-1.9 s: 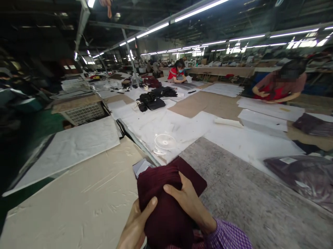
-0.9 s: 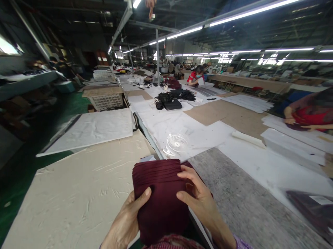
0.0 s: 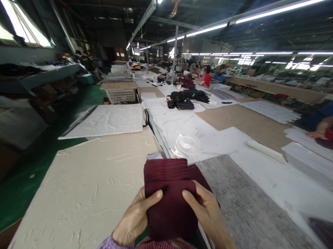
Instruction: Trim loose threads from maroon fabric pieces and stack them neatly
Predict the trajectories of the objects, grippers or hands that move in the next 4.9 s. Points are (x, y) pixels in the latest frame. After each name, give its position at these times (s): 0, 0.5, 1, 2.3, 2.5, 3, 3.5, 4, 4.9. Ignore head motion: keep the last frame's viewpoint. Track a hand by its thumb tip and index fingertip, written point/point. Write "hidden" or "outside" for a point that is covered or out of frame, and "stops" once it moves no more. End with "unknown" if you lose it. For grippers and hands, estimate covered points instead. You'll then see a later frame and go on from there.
stack of maroon fabric pieces: (169, 197) (166, 180) (161, 189) (167, 199) (166, 200) (166, 201) (163, 201) (164, 203) (161, 206)
single maroon fabric piece: hidden (174, 215) (197, 233) hidden hidden hidden hidden hidden hidden
left hand: (165, 191)/(165, 184) (161, 186)/(165, 183) (152, 176)/(158, 172) (162, 191)/(164, 183) (161, 192)/(163, 183) (160, 193)/(163, 182) (159, 194)/(161, 182) (159, 196)/(161, 185) (157, 199)/(161, 186)
right hand: (184, 190)/(179, 188) (186, 192)/(181, 194) (211, 226)/(205, 224) (179, 188)/(179, 189) (180, 187)/(182, 172) (182, 190)/(182, 174) (178, 191)/(176, 183) (175, 189)/(171, 184) (172, 195)/(166, 184)

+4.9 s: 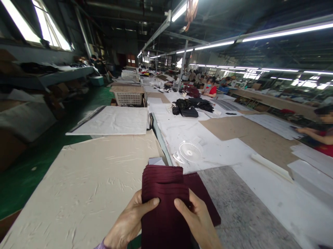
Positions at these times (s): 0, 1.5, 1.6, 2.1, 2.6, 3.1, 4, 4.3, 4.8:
stack of maroon fabric pieces: (165, 207) (160, 205) (160, 205) (159, 205) (157, 202) (157, 200) stops
left hand: (162, 199)/(166, 188) (158, 201)/(163, 189) (158, 200)/(163, 188) (157, 202)/(162, 190) (155, 195)/(160, 186) (154, 196)/(158, 185) (150, 192)/(153, 183) (149, 191)/(151, 182) (151, 198)/(156, 187)
right hand: (176, 197)/(171, 186) (176, 201)/(177, 185) (175, 201)/(176, 187) (178, 200)/(178, 185) (174, 202)/(168, 189) (170, 196)/(163, 185) (167, 199)/(161, 200) (167, 198)/(163, 204) (171, 196)/(173, 175)

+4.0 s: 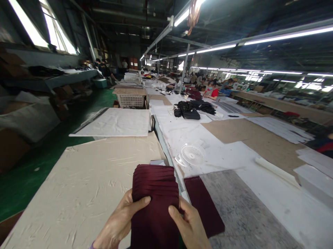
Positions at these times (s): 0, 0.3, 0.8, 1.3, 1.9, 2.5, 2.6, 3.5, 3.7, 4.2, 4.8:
stack of maroon fabric pieces: (155, 206) (155, 205) (157, 206) (158, 203) (159, 201) (160, 195) (160, 195) (158, 200) (156, 201) (158, 209) (151, 205)
left hand: (153, 197)/(155, 187) (152, 196)/(154, 186) (154, 203)/(158, 192) (155, 202)/(160, 191) (156, 202)/(160, 192) (157, 188)/(158, 182) (157, 189)/(159, 183) (154, 197)/(156, 189) (153, 197)/(155, 190) (154, 211)/(160, 203) (149, 200)/(152, 191)
right hand: (170, 205)/(164, 205) (170, 204)/(166, 210) (175, 202)/(176, 179) (178, 195)/(176, 177) (177, 192)/(173, 179) (171, 193)/(164, 190) (173, 192)/(166, 188) (172, 198)/(169, 204) (173, 199)/(170, 189) (169, 200)/(168, 184) (169, 218)/(161, 193)

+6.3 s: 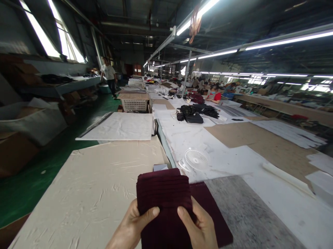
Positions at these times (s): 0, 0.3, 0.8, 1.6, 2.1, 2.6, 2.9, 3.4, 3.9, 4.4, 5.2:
stack of maroon fabric pieces: (164, 209) (163, 213) (164, 215) (160, 217) (158, 218) (155, 218) (153, 219) (151, 216) (148, 216) (145, 218) (142, 219)
left hand: (160, 206)/(162, 195) (159, 207)/(162, 198) (160, 211)/(164, 200) (156, 210)/(161, 204) (154, 212)/(160, 213) (152, 212)/(157, 212) (150, 211)/(152, 214) (147, 209)/(152, 205) (146, 208)/(149, 208) (145, 209)/(151, 204) (142, 211)/(146, 207)
right hand: (180, 205)/(173, 200) (185, 205)/(188, 186) (179, 203)/(179, 192) (188, 195)/(180, 191) (180, 196)/(181, 204) (180, 202)/(175, 210) (178, 201)/(179, 214) (172, 209)/(177, 214) (174, 211)/(159, 210) (171, 210)/(155, 207) (169, 206)/(159, 208)

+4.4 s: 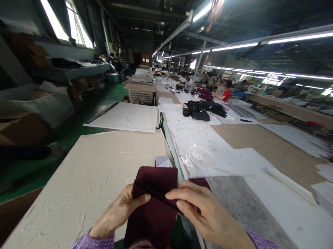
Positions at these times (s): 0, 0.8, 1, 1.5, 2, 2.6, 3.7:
stack of maroon fabric pieces: (153, 205) (150, 206) (151, 205) (152, 205) (156, 198) (166, 195) (167, 192)
left hand: (152, 196)/(158, 193) (150, 198)/(153, 195) (150, 198)/(151, 198) (150, 197)/(155, 191) (154, 186)/(156, 180) (162, 185)/(163, 177) (146, 169)/(155, 167)
right hand: (180, 202)/(165, 197) (178, 197)/(167, 198) (168, 216)/(168, 199) (170, 212)/(176, 199) (172, 199)/(182, 208) (178, 189)/(174, 190) (179, 188)/(175, 183)

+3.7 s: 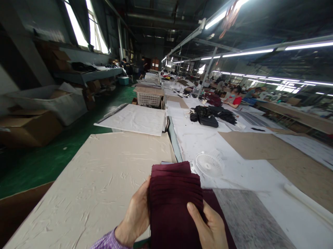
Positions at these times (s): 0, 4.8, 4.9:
stack of maroon fabric pieces: (175, 205) outside outside
left hand: (154, 177)/(163, 176) outside outside

